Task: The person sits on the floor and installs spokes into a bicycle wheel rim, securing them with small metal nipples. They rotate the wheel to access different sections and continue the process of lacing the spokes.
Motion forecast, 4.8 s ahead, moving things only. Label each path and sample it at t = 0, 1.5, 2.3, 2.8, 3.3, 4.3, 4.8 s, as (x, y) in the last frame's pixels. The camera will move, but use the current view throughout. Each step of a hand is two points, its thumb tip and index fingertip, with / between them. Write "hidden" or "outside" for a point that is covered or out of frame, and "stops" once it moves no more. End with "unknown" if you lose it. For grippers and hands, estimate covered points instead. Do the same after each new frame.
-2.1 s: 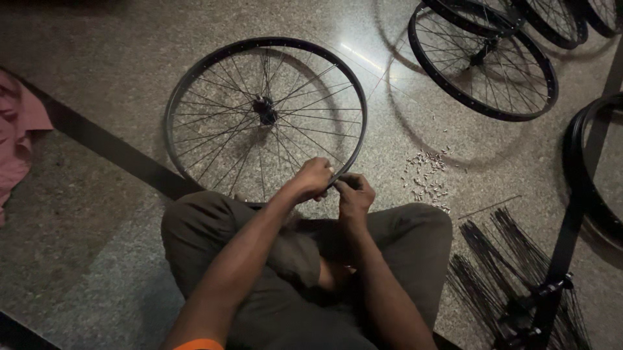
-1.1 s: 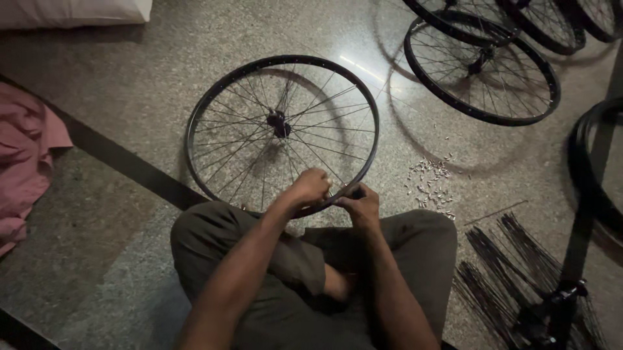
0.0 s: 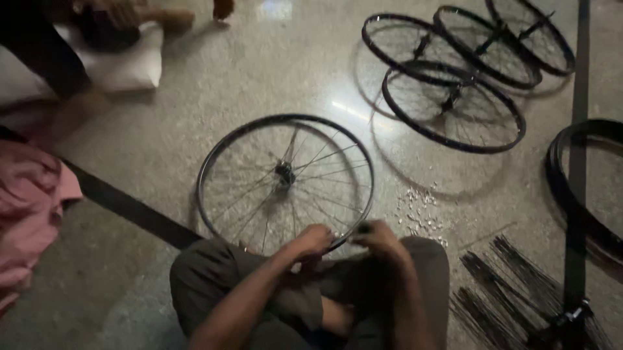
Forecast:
black spoked bicycle wheel: (285, 187) (325, 190) (315, 183) (313, 186) (311, 185) (329, 159) (330, 160)
left hand: (334, 244)/(328, 240) (348, 265)/(344, 264) (287, 163)/(290, 159) (257, 141)/(255, 135) (254, 138)/(256, 136) (257, 167)/(244, 155) (255, 169)/(245, 158)
right hand: (351, 237)/(355, 235) (329, 200)/(340, 208) (334, 201)/(342, 209) (329, 201)/(340, 208) (329, 200)/(338, 209) (336, 190)/(340, 199) (334, 192)/(338, 201)

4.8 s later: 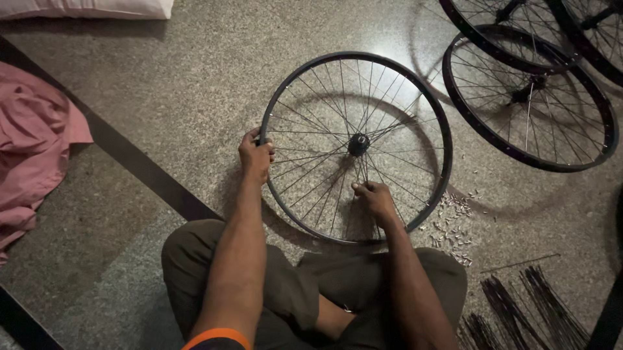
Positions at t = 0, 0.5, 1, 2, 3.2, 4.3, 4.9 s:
black spoked bicycle wheel: (356, 148) (358, 149) (358, 142) (358, 146) (358, 146) (344, 138) (345, 134)
left hand: (271, 145)/(262, 129) (271, 143)/(266, 129) (270, 172)/(268, 165) (269, 162)/(267, 157) (282, 109)/(281, 95) (263, 173)/(260, 162) (269, 181)/(265, 182)

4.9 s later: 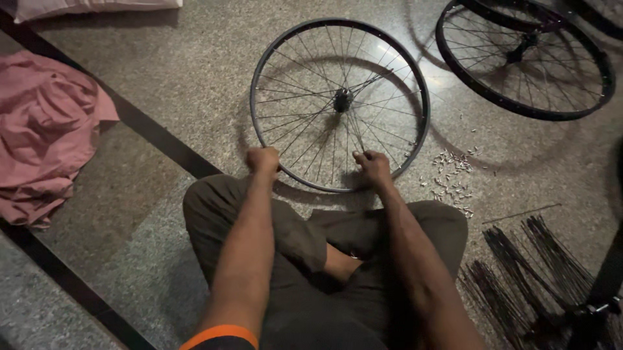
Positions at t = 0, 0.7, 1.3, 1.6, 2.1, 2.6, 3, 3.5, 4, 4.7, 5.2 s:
black spoked bicycle wheel: (340, 104) (322, 111) (306, 121) (307, 123) (310, 120) (307, 120) (306, 119) (305, 119) (302, 117) (298, 116) (296, 116)
left hand: (271, 152)/(269, 155) (326, 191)/(326, 187) (330, 189)/(313, 197) (333, 193)/(323, 197) (324, 189)/(321, 195) (325, 163)/(316, 164) (317, 130)/(323, 133) (319, 128)/(319, 128) (315, 127)/(317, 131) (324, 129)/(324, 127) (325, 125)/(327, 125)
right hand: (357, 153)/(361, 161) (347, 157)/(352, 159) (337, 157)/(340, 159) (332, 157)/(337, 158) (333, 151)/(336, 156) (333, 142)/(331, 152) (328, 147)/(332, 158) (331, 114)/(331, 116) (348, 94)/(347, 96) (353, 150)/(352, 150) (331, 152)/(336, 146)

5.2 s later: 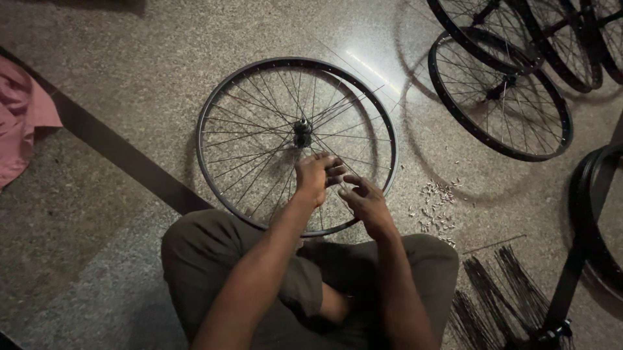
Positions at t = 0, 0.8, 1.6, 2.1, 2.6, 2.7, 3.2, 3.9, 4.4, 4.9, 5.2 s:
black spoked bicycle wheel: (297, 144) (296, 143) (296, 140) (294, 140) (293, 140) (291, 139) (289, 140) (299, 152) (300, 157) (304, 152) (303, 152)
left hand: (330, 156)/(331, 156) (321, 168)/(318, 161) (314, 155)/(312, 159) (315, 154)/(317, 155) (314, 154)/(314, 155) (313, 154)/(315, 155) (310, 152)/(314, 155) (330, 198)/(322, 197) (338, 224)/(332, 220) (355, 210)/(353, 215) (356, 210)/(352, 212)
right hand: (343, 192)/(344, 182) (389, 168)/(366, 172) (345, 150)/(352, 153) (325, 146)/(333, 145) (341, 130)/(344, 136) (338, 143)/(345, 149) (348, 169)/(356, 169) (391, 203)/(388, 198) (396, 214)/(393, 206) (361, 231)/(361, 224) (357, 232)/(357, 226)

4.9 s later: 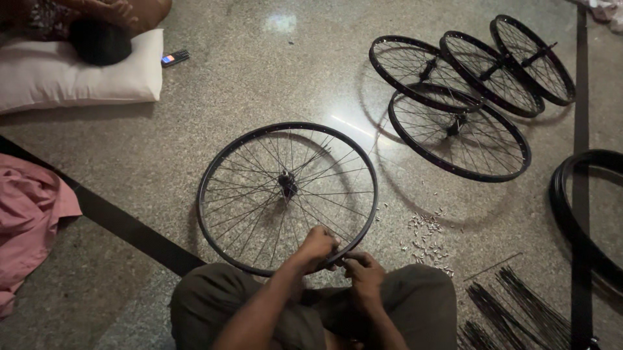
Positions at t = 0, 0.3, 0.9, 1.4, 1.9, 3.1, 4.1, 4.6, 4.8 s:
black spoked bicycle wheel: (287, 197) (286, 197) (285, 197) (283, 196) (283, 198) (277, 199) (275, 197) stops
left hand: (339, 240)/(337, 245) (339, 240)/(336, 243) (336, 241)/(334, 244) (338, 236)/(331, 241) (338, 246)/(331, 248) (338, 246)/(329, 255) (322, 247)/(321, 234) (332, 242)/(327, 237) (326, 249)/(320, 244)
right hand: (348, 260)/(348, 254) (344, 260)/(343, 255) (340, 260)/(342, 256) (340, 256)/(345, 254) (339, 257)/(343, 253) (370, 248)/(367, 241) (346, 247)/(345, 242) (339, 252)/(338, 249) (343, 252)/(341, 247)

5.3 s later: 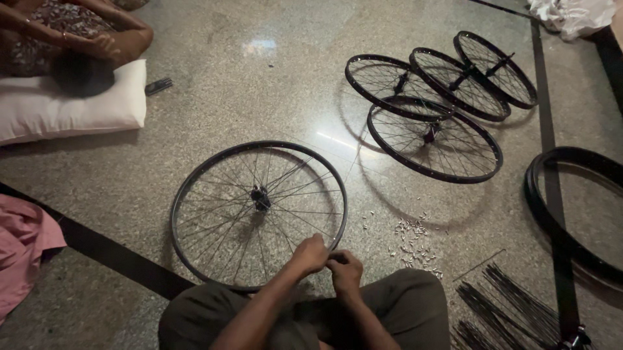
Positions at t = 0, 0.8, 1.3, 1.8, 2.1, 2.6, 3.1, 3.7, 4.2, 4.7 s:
black spoked bicycle wheel: (259, 214) (259, 214) (262, 213) (262, 211) (262, 214) (264, 211) (262, 212) (262, 212) (263, 214) (268, 205)
left hand: (324, 247)/(319, 245) (320, 249)/(321, 252) (319, 252)/(320, 256) (320, 250)/(322, 253) (321, 254)/(318, 261) (322, 253)/(318, 255) (321, 250)/(316, 254) (321, 247)/(314, 252) (317, 264)/(311, 264) (291, 249)/(288, 245)
right hand: (329, 261)/(328, 256) (323, 262)/(323, 258) (323, 259)/(326, 258) (325, 260)/(326, 258) (324, 262)/(325, 258) (325, 261)/(326, 256) (324, 260)/(324, 256) (324, 260)/(324, 256) (337, 257)/(337, 254) (350, 241)/(349, 235)

